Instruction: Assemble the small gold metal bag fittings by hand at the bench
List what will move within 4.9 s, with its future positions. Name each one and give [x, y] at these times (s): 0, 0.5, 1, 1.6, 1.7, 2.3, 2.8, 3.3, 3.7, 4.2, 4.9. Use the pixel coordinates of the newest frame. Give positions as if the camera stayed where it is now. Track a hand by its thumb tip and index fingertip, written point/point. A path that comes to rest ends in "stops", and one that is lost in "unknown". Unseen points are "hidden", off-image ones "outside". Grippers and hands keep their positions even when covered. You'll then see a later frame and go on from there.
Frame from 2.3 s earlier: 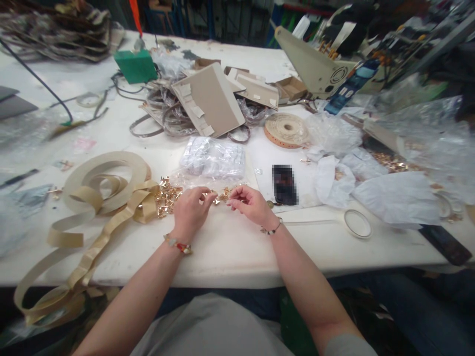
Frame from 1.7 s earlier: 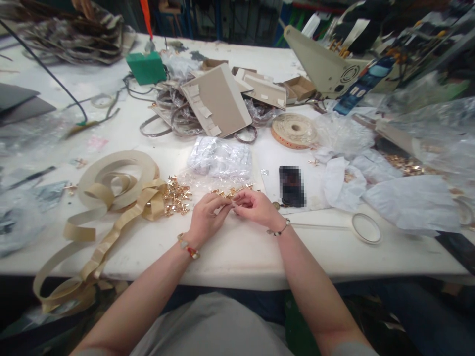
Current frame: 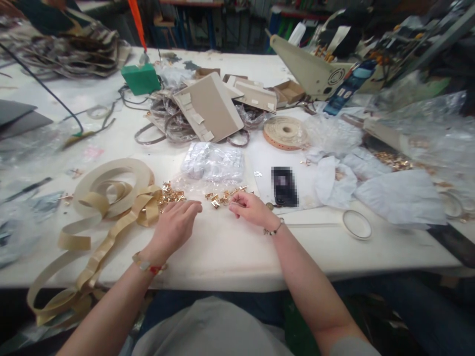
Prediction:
small gold metal fitting: hidden hidden hidden [226, 203] [226, 202] [227, 200] [225, 201] [224, 203] [221, 203] [226, 205] [216, 201]
left hand: [192, 214]/[200, 214] [198, 214]/[198, 216] [234, 218]/[241, 215] [217, 205]/[221, 204] [217, 205]/[220, 199] [216, 205]/[222, 202] [219, 207]/[217, 195] [221, 207]/[218, 194] [213, 204]/[212, 206] [224, 209]/[223, 207] [215, 201]/[215, 206]
right hand: [230, 208]/[232, 207] [228, 207]/[227, 204] [227, 215]/[226, 207] [230, 207]/[229, 200] [231, 207]/[230, 200] [231, 205]/[230, 197] [230, 206]/[229, 198] [228, 209]/[226, 201] [230, 210]/[228, 202] [229, 210]/[229, 205] [234, 198]/[233, 196]

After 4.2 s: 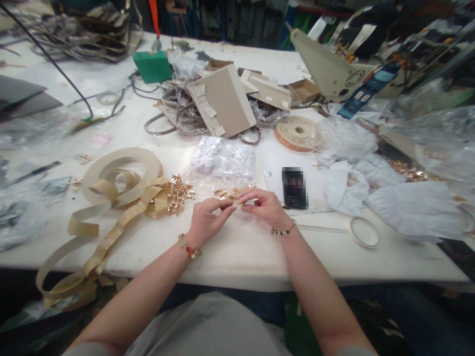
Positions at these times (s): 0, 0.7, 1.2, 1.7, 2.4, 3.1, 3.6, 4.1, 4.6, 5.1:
small gold metal fitting: [237, 203] [225, 198] hidden hidden hidden hidden hidden hidden hidden hidden
small gold metal fitting: hidden hidden hidden hidden hidden hidden hidden [215, 213] [215, 213] [237, 203]
left hand: [234, 207]/[233, 205] [225, 198]/[224, 203] [236, 208]/[220, 212] [243, 211]/[244, 214] [236, 209]/[237, 201] [236, 209]/[235, 212] [239, 216]/[239, 217] [208, 209]/[209, 207] [191, 196]/[197, 185] [238, 206]/[241, 197]
right hand: [240, 208]/[240, 203] [245, 196]/[244, 194] [246, 196]/[245, 194] [247, 199]/[246, 197] [242, 209]/[241, 212] [241, 210]/[243, 215] [243, 215]/[246, 220] [239, 206]/[241, 212] [237, 214]/[242, 212] [237, 206]/[245, 203]

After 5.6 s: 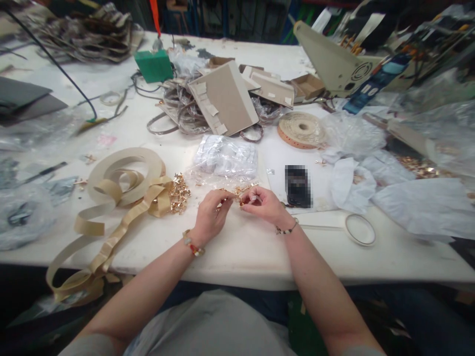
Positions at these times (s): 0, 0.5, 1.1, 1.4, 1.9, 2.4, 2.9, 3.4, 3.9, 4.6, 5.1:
left hand: [230, 200]/[233, 198] [232, 203]/[235, 190] [236, 205]/[238, 197] [237, 206]/[237, 198] [235, 203]/[235, 205] [236, 206]/[234, 208] [232, 204]/[230, 203] [240, 207]/[238, 204] [235, 206]/[237, 207] [236, 205]/[238, 204] [238, 207]/[242, 201]
right hand: [242, 207]/[254, 202] [242, 207]/[253, 204] [245, 208]/[251, 210] [246, 209]/[252, 211] [245, 206]/[254, 206] [246, 206]/[253, 208] [245, 205]/[255, 207] [244, 206]/[254, 210] [241, 209]/[249, 210] [239, 210]/[250, 205] [242, 204]/[252, 203]

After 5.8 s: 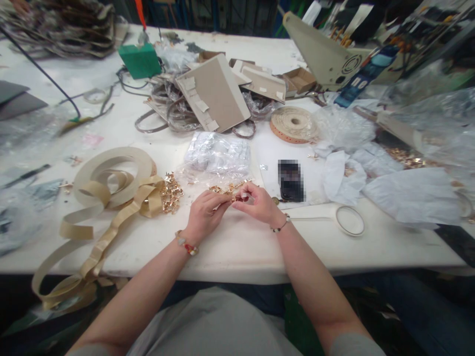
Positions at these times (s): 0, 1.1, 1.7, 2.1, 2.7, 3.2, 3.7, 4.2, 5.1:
left hand: [230, 202]/[233, 200] [230, 202]/[233, 198] [225, 199]/[226, 198] [229, 203]/[229, 202] [197, 183]/[198, 192] [228, 210]/[222, 198] [229, 202]/[229, 201] [234, 208]/[234, 211] [190, 183]/[199, 175]
right hand: [233, 204]/[244, 199] [234, 202]/[248, 198] [236, 202]/[252, 197] [234, 205]/[250, 200] [245, 194]/[237, 196] [237, 196]/[236, 192] [236, 206]/[236, 208] [234, 202]/[237, 212] [235, 205]/[236, 204]

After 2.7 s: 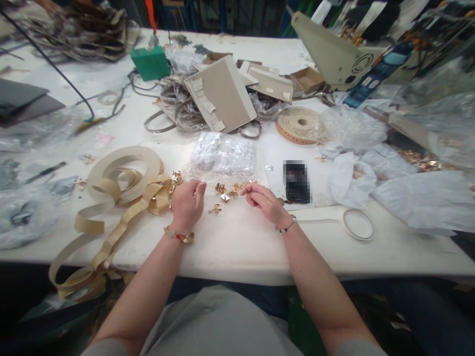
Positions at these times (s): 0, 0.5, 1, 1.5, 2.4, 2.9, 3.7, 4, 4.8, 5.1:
small gold metal fitting: [215, 209] [215, 209] [215, 209] [215, 209] [215, 209] [215, 209] [244, 196] [242, 196] [239, 192] [240, 192]
thin white tape roll: [358, 223] [358, 223] [353, 223] [351, 224] [353, 224] [343, 223] stops
left hand: [203, 183]/[204, 191] [233, 210]/[227, 198] [234, 202]/[234, 201] [239, 208]/[238, 211] [196, 182]/[204, 175] [195, 194]/[199, 187] [238, 206]/[244, 198] [241, 207]/[241, 196] [228, 197]/[230, 198] [232, 199]/[234, 199]
right hand: [250, 194]/[242, 196] [242, 196]/[241, 192] [241, 206]/[240, 208] [239, 202]/[242, 212] [240, 205]/[241, 204] [239, 207]/[242, 206] [242, 205]/[253, 196] [246, 201]/[258, 193] [243, 199]/[256, 194] [242, 199]/[256, 194]

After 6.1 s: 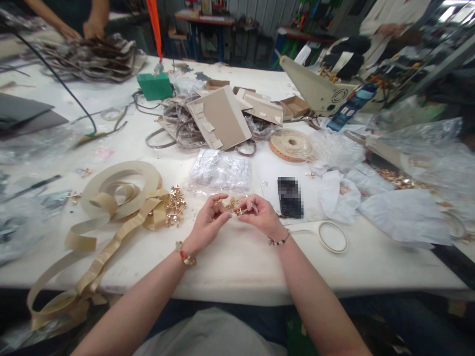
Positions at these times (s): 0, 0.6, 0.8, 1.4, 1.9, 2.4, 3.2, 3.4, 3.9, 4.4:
small gold metal fitting: [235, 209] [235, 211] [237, 212] [238, 213] [236, 213] [233, 213] [233, 209] [220, 208] hidden hidden
left hand: [232, 212]/[227, 197] [227, 212]/[229, 211] [230, 215]/[235, 215] [234, 216]/[236, 211] [232, 215]/[233, 215] [233, 216]/[234, 218] [229, 216]/[230, 212] [221, 206]/[219, 210] [221, 204]/[216, 209] [223, 205]/[220, 208]
right hand: [237, 218]/[251, 211] [238, 219]/[250, 210] [238, 218]/[250, 210] [240, 214]/[250, 207] [234, 224]/[246, 212] [234, 219]/[244, 212] [240, 207]/[242, 212] [239, 209]/[238, 213] [237, 216]/[230, 213] [238, 214]/[230, 202]

